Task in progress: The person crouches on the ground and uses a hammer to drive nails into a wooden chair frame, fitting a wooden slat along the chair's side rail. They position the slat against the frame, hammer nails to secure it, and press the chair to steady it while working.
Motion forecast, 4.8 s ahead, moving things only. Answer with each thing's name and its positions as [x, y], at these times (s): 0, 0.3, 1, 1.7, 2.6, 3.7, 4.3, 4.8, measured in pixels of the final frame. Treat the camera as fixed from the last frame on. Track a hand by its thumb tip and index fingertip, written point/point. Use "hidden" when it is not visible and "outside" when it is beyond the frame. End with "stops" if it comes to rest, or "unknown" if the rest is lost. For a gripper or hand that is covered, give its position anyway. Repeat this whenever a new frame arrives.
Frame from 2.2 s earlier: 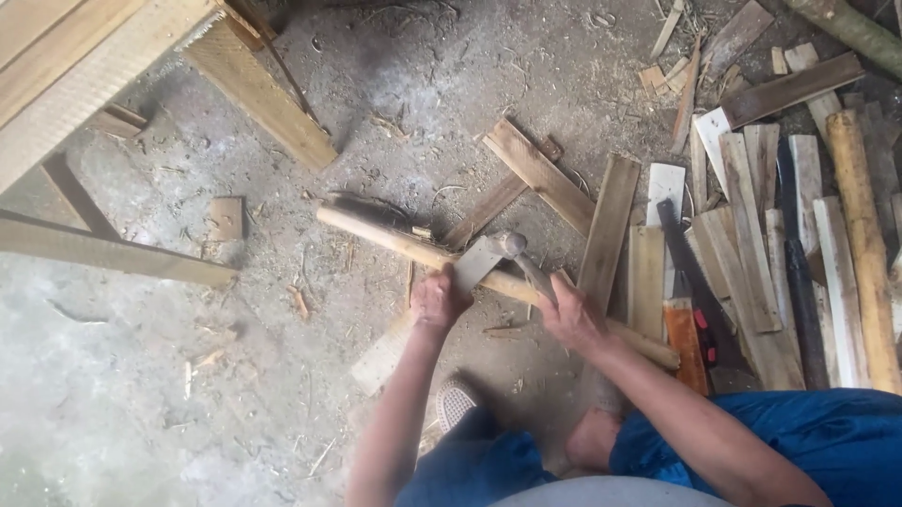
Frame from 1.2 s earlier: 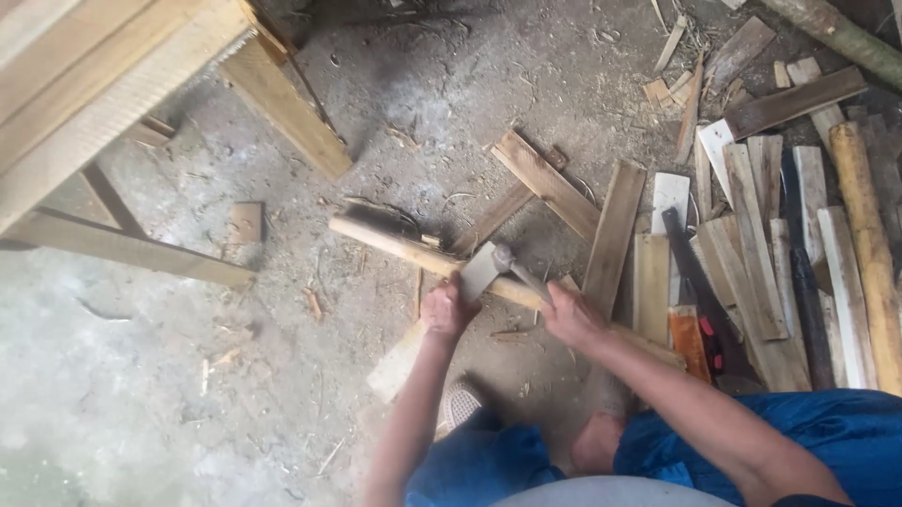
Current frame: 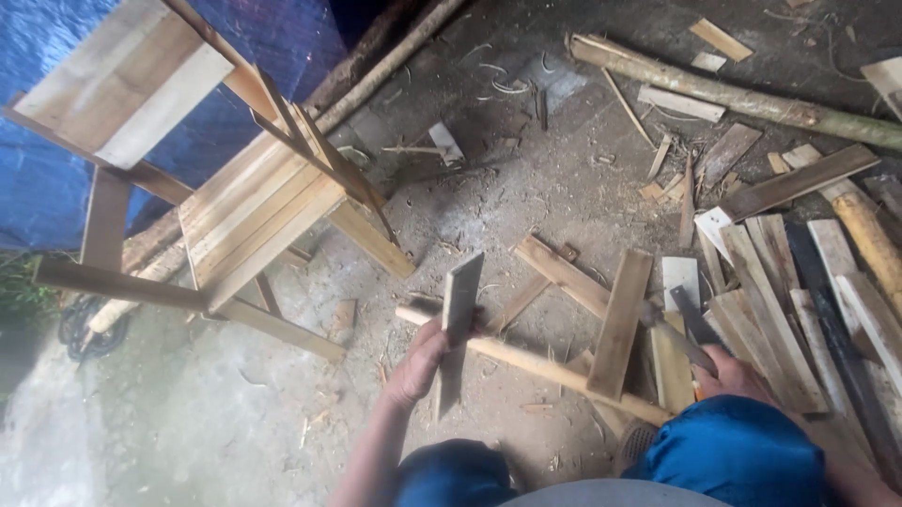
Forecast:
hammer with wooden handle: [682, 344] [720, 278] [550, 401] [532, 405] [547, 388] [563, 362] [698, 330] [657, 350]
pale flat wooden slat: [455, 335] [478, 324] [475, 398] [471, 402] [466, 392] [493, 394] [444, 390] [449, 392]
left hand: [453, 343]/[483, 313] [506, 346]/[499, 299] [497, 401]/[475, 375] [489, 400]/[471, 375] [476, 405]/[471, 363] [478, 374]/[481, 358] [406, 397]/[388, 373] [394, 404]/[374, 380]
right hand: [699, 372]/[698, 360] [720, 309]/[721, 299] [575, 442]/[560, 390] [552, 436]/[532, 399] [561, 420]/[542, 385] [574, 401]/[553, 360] [698, 358]/[706, 318] [690, 366]/[696, 344]

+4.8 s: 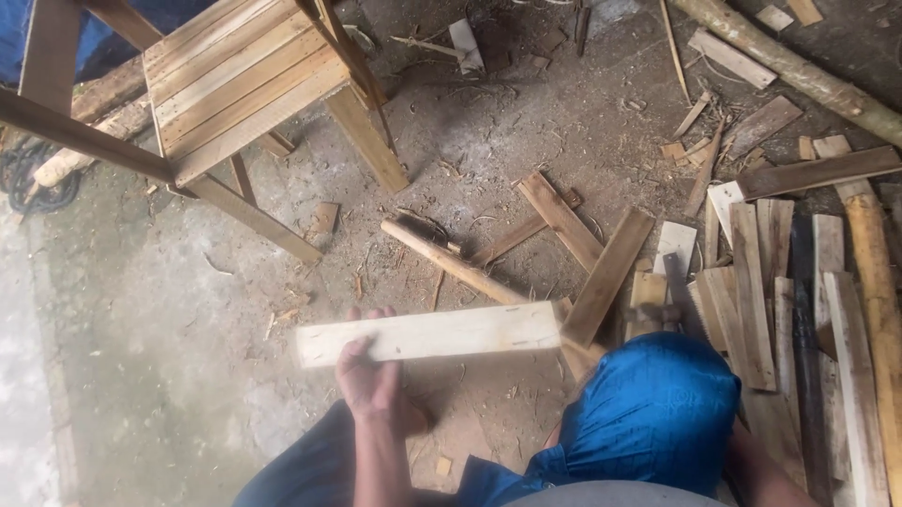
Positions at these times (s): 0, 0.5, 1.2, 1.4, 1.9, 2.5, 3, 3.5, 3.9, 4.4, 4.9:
hammer with wooden handle: [651, 324] hidden hidden hidden hidden hidden hidden hidden hidden hidden [552, 265]
pale flat wooden slat: [430, 334] [443, 334] [366, 294] [354, 257] [313, 176] [313, 162] [308, 157] [313, 164] [302, 156] [308, 152] [303, 158]
left hand: [370, 337]/[352, 307] [379, 337]/[374, 318] [275, 335]/[301, 327] [264, 324]/[284, 313] [240, 220]/[238, 219] [255, 195]/[239, 198] [261, 194]/[246, 192] [269, 198]/[244, 194] [236, 181]/[220, 180] [235, 175]/[222, 168] [239, 183]/[229, 165]
right hand: [681, 347]/[693, 325] [628, 300]/[632, 261] [509, 257]/[496, 254] [474, 214]/[460, 212] [384, 134]/[380, 134] [378, 132]/[375, 126] [372, 126]/[378, 116] [377, 130]/[383, 119] [375, 128]/[391, 102] [380, 129]/[392, 107] [380, 132]/[387, 111]

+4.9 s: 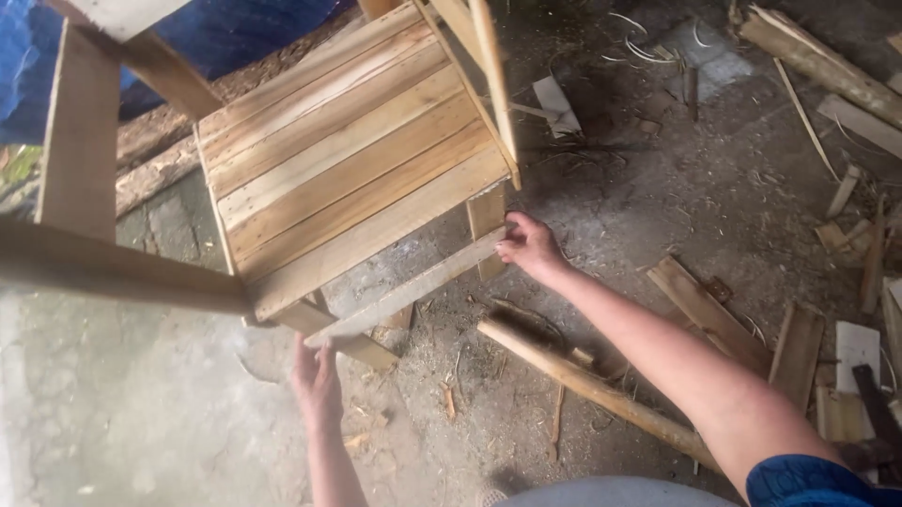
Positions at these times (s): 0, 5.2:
pale flat wooden slat: [409, 290] [448, 335]
left hand: [333, 342]/[311, 315] [394, 356]/[384, 369]
right hand: [499, 244]/[500, 215] [844, 416]/[833, 400]

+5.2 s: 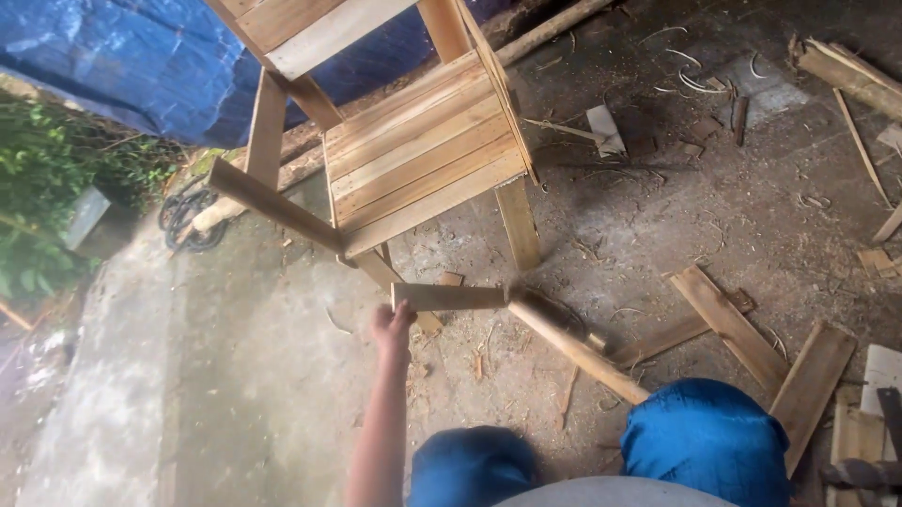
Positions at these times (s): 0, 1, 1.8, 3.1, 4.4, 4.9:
pale flat wooden slat: [448, 297] [464, 294] [456, 263] [461, 261] [444, 267] [444, 267]
left hand: [404, 300]/[396, 310] [394, 337]/[400, 339] [401, 285]/[389, 291] [396, 287]/[385, 277] [381, 294]/[368, 282] [378, 289]/[377, 281]
right hand: [844, 484]/[841, 468] [551, 262]/[548, 256] [528, 237]/[529, 226] [538, 239]/[538, 221] [527, 245]/[526, 227] [528, 242]/[527, 223]

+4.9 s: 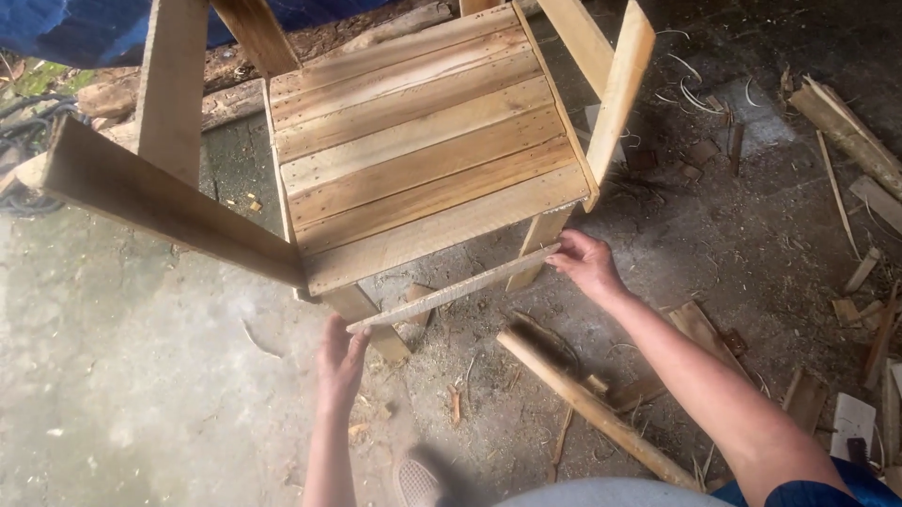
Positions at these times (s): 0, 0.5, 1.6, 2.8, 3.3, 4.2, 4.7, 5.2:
pale flat wooden slat: [455, 290] [455, 286] [464, 284] [475, 295] [469, 282] [467, 281] [453, 294] [435, 317]
left hand: [372, 328]/[361, 311] [369, 327]/[353, 305] [378, 324]/[347, 295] [367, 354]/[359, 351] [365, 327]/[353, 322] [379, 324]/[355, 295] [379, 319]/[353, 297] [374, 323]/[365, 306]
right hand: [553, 258]/[552, 234] [550, 259]/[548, 234] [550, 255]/[552, 232] [568, 260]/[564, 234] [567, 256]/[564, 235] [557, 255]/[558, 222] [555, 246]/[559, 221] [570, 271]/[565, 250]

